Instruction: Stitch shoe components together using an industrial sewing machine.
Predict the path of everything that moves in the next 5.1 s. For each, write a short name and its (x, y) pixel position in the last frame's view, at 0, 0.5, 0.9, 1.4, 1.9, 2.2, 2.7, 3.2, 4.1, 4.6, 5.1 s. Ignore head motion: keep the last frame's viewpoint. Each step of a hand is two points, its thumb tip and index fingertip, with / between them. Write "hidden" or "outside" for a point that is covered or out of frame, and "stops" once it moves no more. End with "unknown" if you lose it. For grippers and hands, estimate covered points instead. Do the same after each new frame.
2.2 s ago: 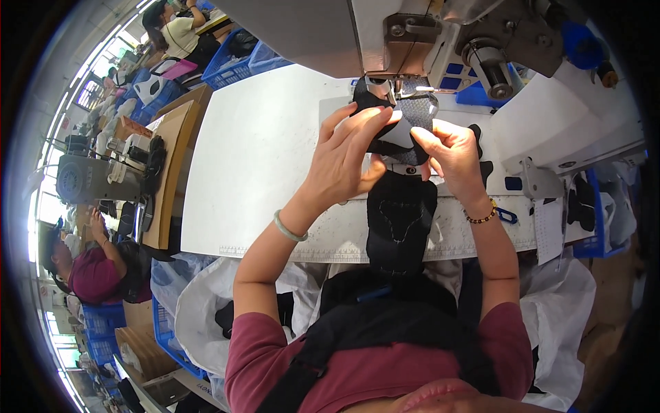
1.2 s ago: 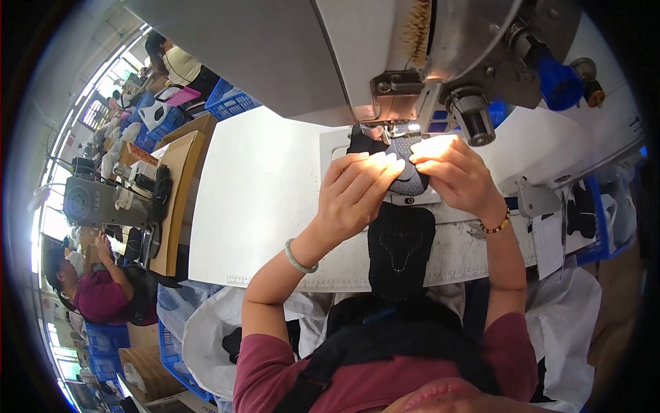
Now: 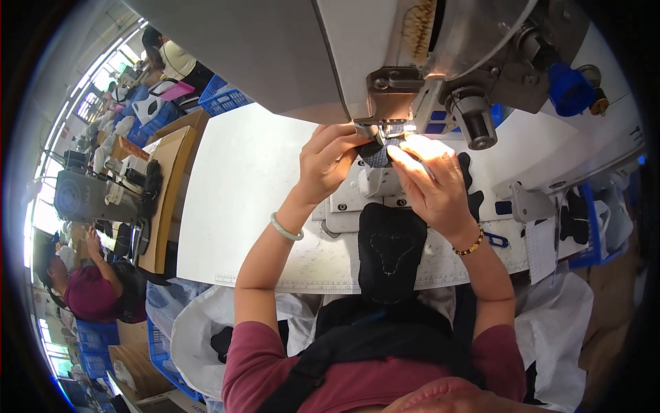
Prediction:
black mesh shoe tongue with overlay: (377, 151) (384, 152) (387, 149) (390, 150) (386, 178) (382, 178) (381, 169) (378, 157) (357, 149) (357, 158) (361, 168)
left hand: (355, 149)/(363, 139) (355, 153)/(370, 145) (351, 165)/(373, 151) (359, 171)/(371, 157) (359, 183)/(385, 163) (362, 189)/(382, 163) (365, 178)/(383, 155) (363, 157)/(372, 143) (355, 124)/(365, 126) (356, 136)/(368, 125) (361, 149)/(366, 131)
right hand: (400, 170)/(393, 154) (402, 166)/(400, 148) (398, 172)/(398, 160) (404, 166)/(403, 150) (405, 188)/(406, 179) (402, 197)/(400, 188) (409, 184)/(405, 173) (404, 176)/(395, 160) (401, 167)/(397, 150) (388, 185)/(378, 170) (384, 189)/(372, 173)

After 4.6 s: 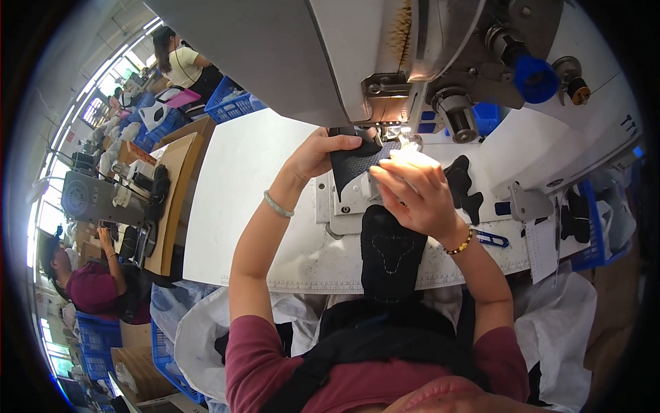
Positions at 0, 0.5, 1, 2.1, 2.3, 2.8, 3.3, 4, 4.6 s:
black mesh shoe tongue with overlay: (357, 161) (360, 169) (357, 176) (387, 177) (380, 171) (374, 170) (373, 170) (373, 158) (271, 199)
left hand: (355, 141)/(368, 129) (360, 152)/(365, 135) (354, 155)/(361, 146) (384, 165)/(381, 154) (374, 155)/(373, 143) (370, 153)/(373, 144) (367, 153)/(370, 142) (338, 134)/(345, 128) (286, 208)/(273, 199)
right hand: (386, 187)/(376, 172) (383, 190)/(371, 175) (390, 194)/(377, 180) (416, 182)/(408, 169) (416, 184)/(402, 170) (406, 184)/(393, 169) (406, 183)/(395, 172) (478, 214)/(486, 198) (472, 217)/(485, 204)

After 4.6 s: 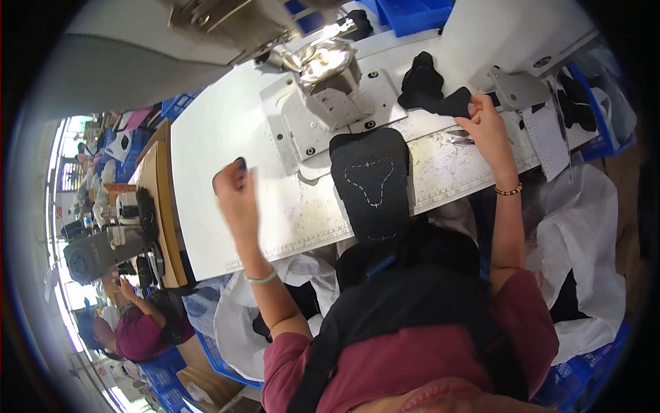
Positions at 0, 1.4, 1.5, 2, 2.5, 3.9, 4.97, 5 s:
black mesh shoe tongue with overlay: (233, 171) (229, 192) stops
black mesh shoe tongue: (371, 184) (338, 142) (337, 141) (333, 135) (326, 135) (312, 106) stops
black T-shaped overlay patch: (454, 103) (333, 122) (332, 122) (321, 118) (309, 114) (279, 79) (271, 82) (271, 82)
left hand: (254, 173)/(239, 169) (339, 123)/(351, 128) (337, 123)/(350, 129) (327, 114)/(337, 108) (310, 110)/(320, 101) (286, 72)/(294, 67) (301, 80)/(305, 71) (301, 80)/(305, 72)
right hand: (459, 119)/(470, 101) (358, 125)/(371, 126) (356, 125)/(369, 126) (377, 110)/(396, 109) (361, 136)/(349, 150) (330, 121)/(320, 84) (338, 104)/(320, 80) (340, 102)/(323, 79)

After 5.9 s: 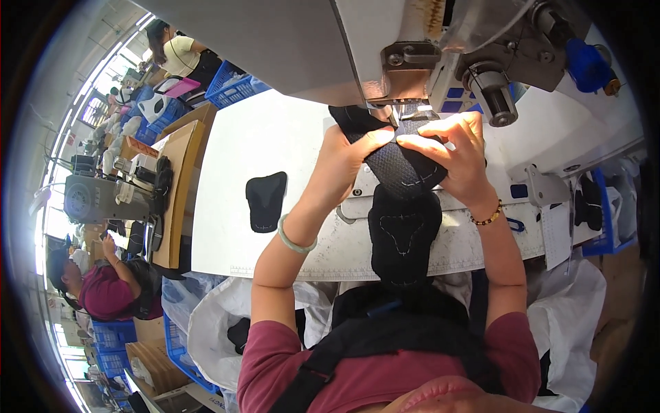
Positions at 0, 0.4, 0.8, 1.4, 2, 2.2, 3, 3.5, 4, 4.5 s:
black mesh shoe tongue: (394, 155) (391, 151) (397, 143) (399, 140) (390, 145) (389, 145) (387, 149) (391, 150) (404, 146) (412, 147)
black T-shaped overlay patch: (371, 125) (366, 121) (360, 120) (357, 134) (360, 142) (361, 140) (376, 153) (391, 154) (403, 148) (412, 155)
left hand: (386, 130)/(390, 122) (381, 126)/(386, 119) (376, 126)/(382, 115) (379, 132)/(385, 123) (352, 159)/(373, 148) (320, 113)/(364, 113) (373, 130)/(375, 118) (383, 142)/(378, 128) (378, 173)/(385, 135) (388, 163)/(406, 147)
right hand: (413, 168)/(401, 142) (425, 161)/(404, 138) (428, 170)/(405, 153) (435, 150)/(422, 141) (445, 130)/(433, 115) (442, 131)/(430, 116) (414, 165)/(405, 161) (427, 161)/(421, 158) (433, 158)/(428, 154) (433, 155)/(429, 151)

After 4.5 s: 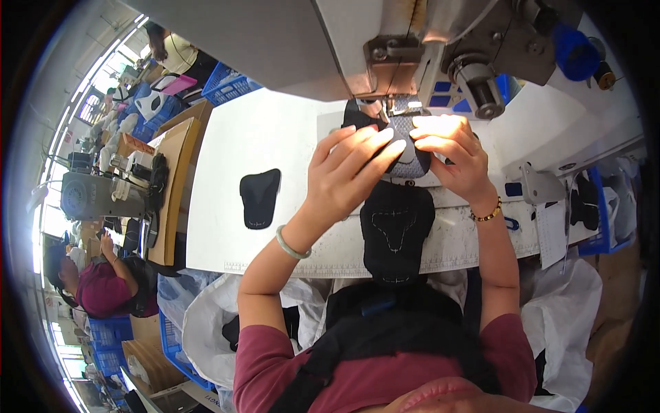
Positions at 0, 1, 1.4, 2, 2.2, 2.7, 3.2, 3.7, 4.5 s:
black mesh shoe tongue: (402, 142) (385, 146) (382, 132) (386, 132) (388, 131) (391, 132) (382, 136) (383, 157) (390, 151)
black T-shaped overlay patch: (402, 151) (384, 132) (375, 128) (376, 126) hidden hidden hidden (378, 158) (389, 142)
left hand: (378, 159)/(396, 142) (364, 138)/(377, 127) (354, 130)/(366, 122) (354, 130)/(365, 120) (358, 136)/(370, 125) (358, 142)/(376, 128) (366, 148)/(373, 128) (361, 165)/(379, 137) (367, 151)/(383, 131)
right hand: (425, 150)/(420, 147) (407, 156)/(399, 142) (401, 148)/(399, 130) (399, 146)/(405, 124) (396, 152)/(398, 137) (402, 146)/(403, 135) (403, 141)/(405, 128) (401, 173)/(398, 163) (416, 154)/(408, 144)

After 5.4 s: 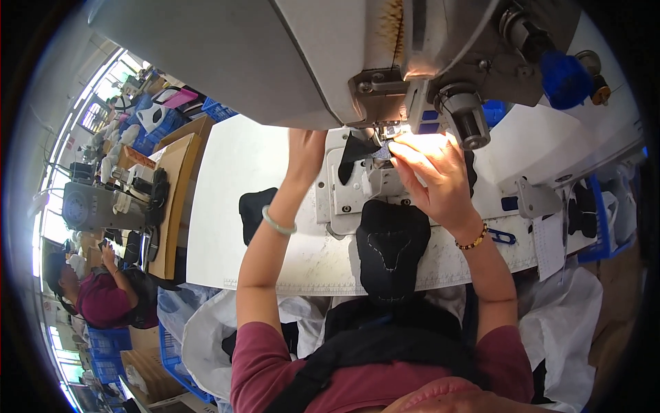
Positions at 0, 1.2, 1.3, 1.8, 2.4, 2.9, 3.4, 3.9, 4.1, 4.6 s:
black mesh shoe tongue: (363, 153) (360, 171) (358, 170) (362, 171) (367, 178) (396, 180) (393, 178) (379, 173) stops
black T-shaped overlay patch: (361, 146) (354, 144) (352, 143) (355, 155) (361, 169) (372, 167) (368, 165) (371, 154) (369, 152) (365, 149)
left hand: (329, 125)/(335, 121) (358, 149)/(367, 137) (356, 148)/(365, 138) (359, 153)/(367, 147) (360, 158)/(364, 145) (380, 171)/(383, 162) (377, 169)/(379, 155) (365, 151)/(367, 140) (366, 151)/(369, 138) (370, 154)/(370, 143)
right hand: (401, 162)/(397, 147) (384, 190)/(373, 177) (383, 192)/(372, 178) (388, 190)/(376, 177) (402, 190)/(388, 177) (421, 175)/(415, 163) (416, 185)/(412, 165) (417, 183)/(404, 168) (413, 181)/(397, 168) (419, 180)/(400, 165)

